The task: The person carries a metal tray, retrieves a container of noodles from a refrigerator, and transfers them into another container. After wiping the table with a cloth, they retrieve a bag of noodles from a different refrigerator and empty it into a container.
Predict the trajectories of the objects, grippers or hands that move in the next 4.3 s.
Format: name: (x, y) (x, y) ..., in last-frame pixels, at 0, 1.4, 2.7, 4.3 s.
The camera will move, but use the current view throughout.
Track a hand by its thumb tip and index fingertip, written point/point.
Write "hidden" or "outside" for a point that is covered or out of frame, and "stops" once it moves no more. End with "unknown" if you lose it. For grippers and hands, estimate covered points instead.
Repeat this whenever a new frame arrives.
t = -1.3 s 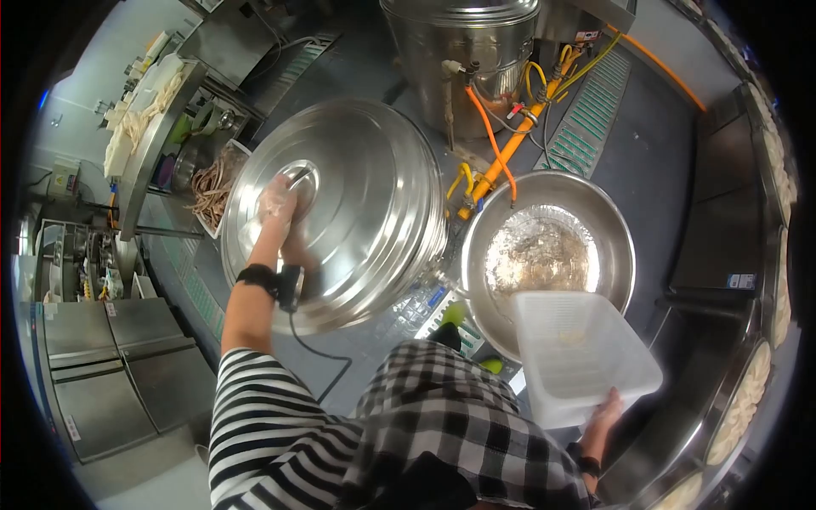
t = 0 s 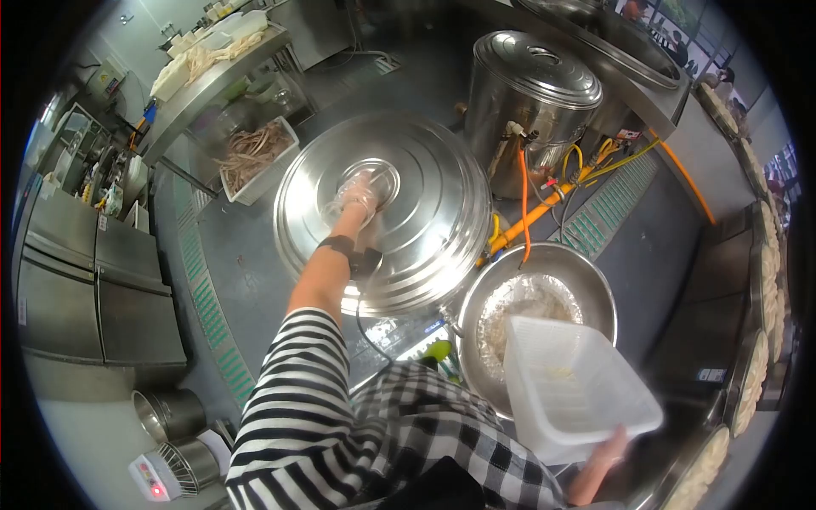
round steel pot lid: (381, 208) (168, 384) hidden hidden
empty white plastic basket: (576, 385) (251, 215) (144, 235) (200, 73)
left hand: (369, 187)/(367, 179) (199, 335)/(207, 325) (127, 273)/(130, 271) (124, 196)/(125, 197)
right hand: (619, 426)/(620, 419) (119, 305)/(123, 290) (120, 199)/(122, 197) (141, 109)/(146, 105)

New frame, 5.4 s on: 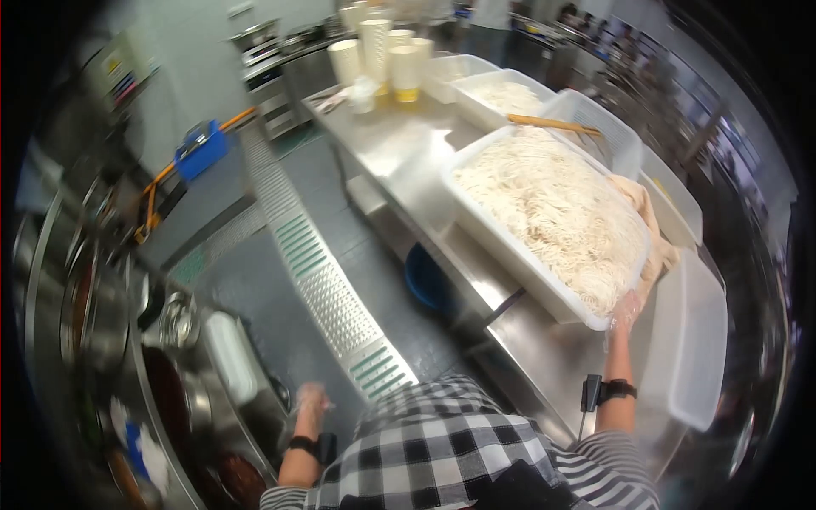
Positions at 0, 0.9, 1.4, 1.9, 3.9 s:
large white perforated basket: (592, 133) (592, 133) (592, 133) (592, 133) (550, 144)
wooden-handled strainer: (570, 127) (558, 120) (591, 118) (700, 287) (683, 338)
left hand: (323, 389)/(322, 391) (518, 103)/(517, 111) (550, 115)/(554, 119) (490, 126)/(493, 111) (480, 48)/(482, 44)
right hand: (629, 292)/(627, 291) (640, 265)/(652, 278) (563, 107)/(581, 125) (670, 272)/(692, 279) (603, 97)/(607, 104)

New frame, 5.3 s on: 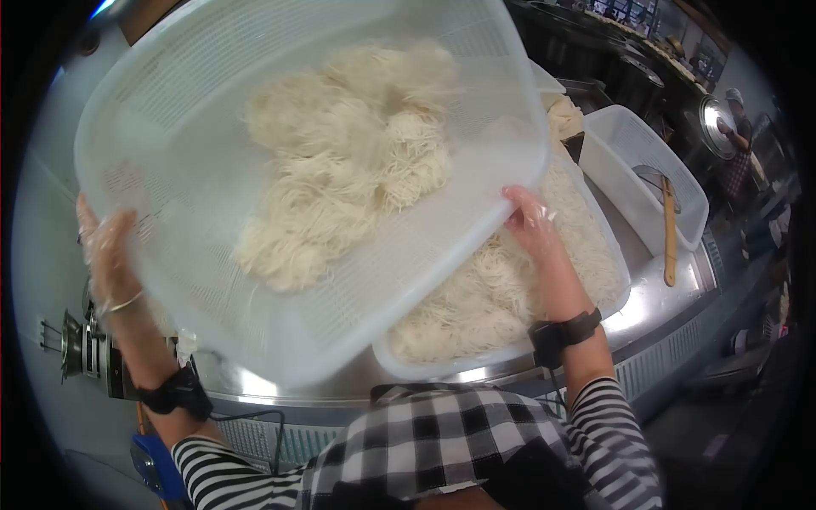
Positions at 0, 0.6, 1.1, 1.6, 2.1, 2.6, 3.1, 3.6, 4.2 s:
large white perforated basket: (312, 172) (357, 153) (368, 147) (438, 112) (448, 113) (365, 168) (362, 150) (313, 179) (317, 163)
left hand: (133, 211)/(122, 181) (212, 204)/(171, 158) (222, 242)/(158, 164) (252, 314)/(148, 273) (283, 282)/(187, 245) (244, 219)/(202, 212) (244, 217)/(227, 198) (257, 274)/(230, 261) (255, 270)/(219, 256)
right hand: (506, 198)/(505, 189) (503, 159)/(507, 140) (566, 221)/(565, 199) (489, 188)/(477, 171) (454, 186)/(451, 175) (504, 222)/(501, 208) (512, 228)/(503, 207) (508, 233)/(499, 212) (579, 198)/(586, 180)

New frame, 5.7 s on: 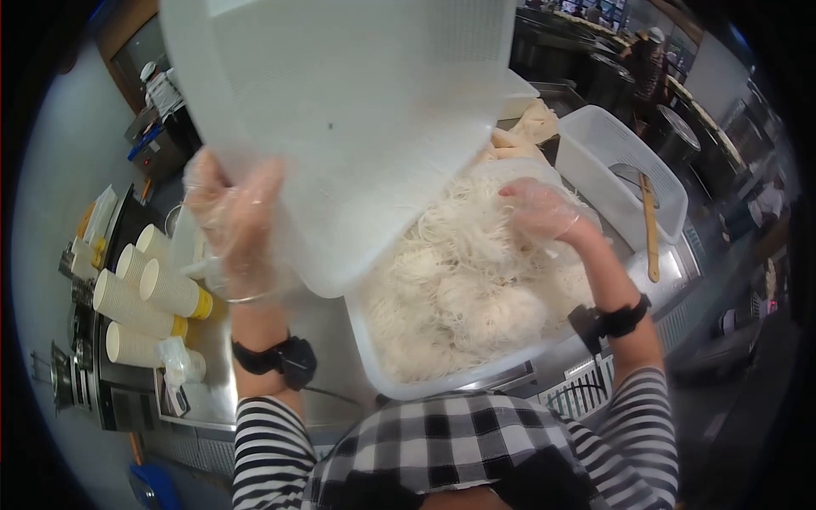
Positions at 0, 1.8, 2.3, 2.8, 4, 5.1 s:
large white perforated basket: (338, 121) (620, 124) stops
white basket full of noodles: (469, 274) (483, 267) (476, 270) (476, 269) (439, 196) (392, 159)
left hand: (271, 161)/(256, 141) (381, 371)/(370, 365) (377, 370)/(360, 363) (382, 363)/(369, 359) (358, 205)/(359, 211) (320, 191)/(317, 182)
right hand: (517, 217)/(508, 192) (601, 240)/(602, 237) (534, 173)/(523, 174) (586, 190)/(580, 183) (485, 267)/(475, 278) (498, 157)/(510, 150)

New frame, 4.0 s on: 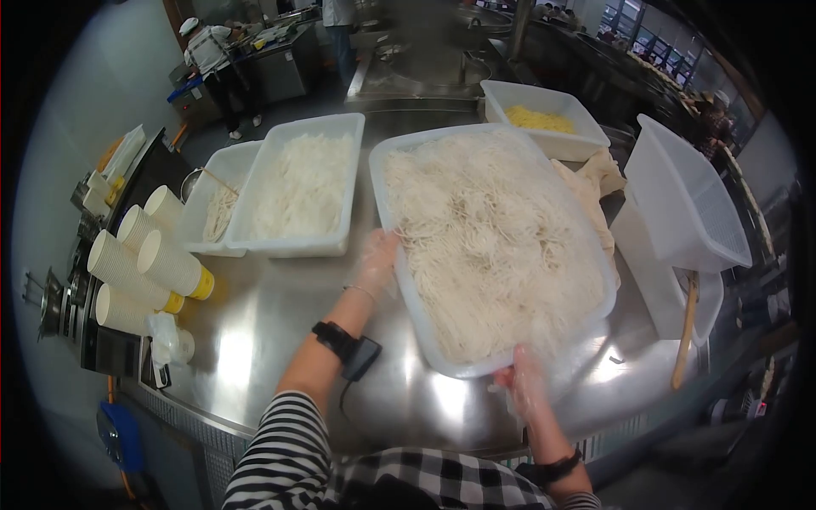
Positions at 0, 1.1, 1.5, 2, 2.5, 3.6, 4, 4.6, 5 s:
white basket full of noodles: (490, 242) (443, 181) (445, 179) (441, 169) stops
large beige cloth: hidden (576, 207) (600, 241) (647, 463) (357, 349) (320, 323) (338, 317) (522, 309) (553, 433)
small beige cloth: (599, 176) (599, 176) (599, 176) (599, 176) (599, 176) (525, 337) (511, 303) (642, 422) outside
left hand: (397, 233)/(397, 238) (357, 204)/(356, 192) (355, 202)/(348, 187) (607, 417)/(627, 374) (255, 320)/(247, 296) (362, 368)/(348, 334) (376, 332)/(354, 305) (566, 346)/(573, 323) (543, 453)/(558, 447)
right hand: (521, 345)/(506, 352) (564, 213)/(577, 208) (628, 245)/(631, 239) unknown

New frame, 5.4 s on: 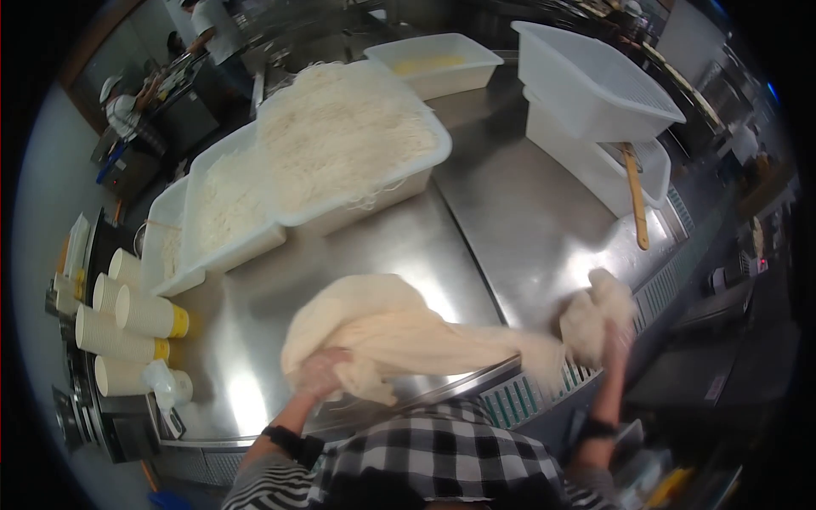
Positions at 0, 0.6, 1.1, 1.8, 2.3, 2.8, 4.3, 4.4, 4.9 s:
large beige cloth: (376, 334) (187, 353) (198, 350) (198, 350) (198, 350) hidden hidden hidden hidden
small beige cloth: (595, 319) (262, 404) (233, 388) (233, 388) (233, 388) hidden hidden hidden hidden
left hand: (339, 370)/(345, 360) (153, 393)/(139, 381) (207, 487)/(198, 476) outside outside (118, 397)/(119, 401) (125, 177)/(127, 176) (126, 165)/(128, 164) (158, 122)/(160, 121)
right hand: (604, 325)/(613, 315) (240, 380)/(235, 353) (202, 368)/(200, 351) (165, 445)/(166, 438) (153, 416)/(156, 414) (112, 387)/(119, 385) (140, 173)/(144, 171) (139, 160)/(144, 157) (153, 144)/(157, 138)

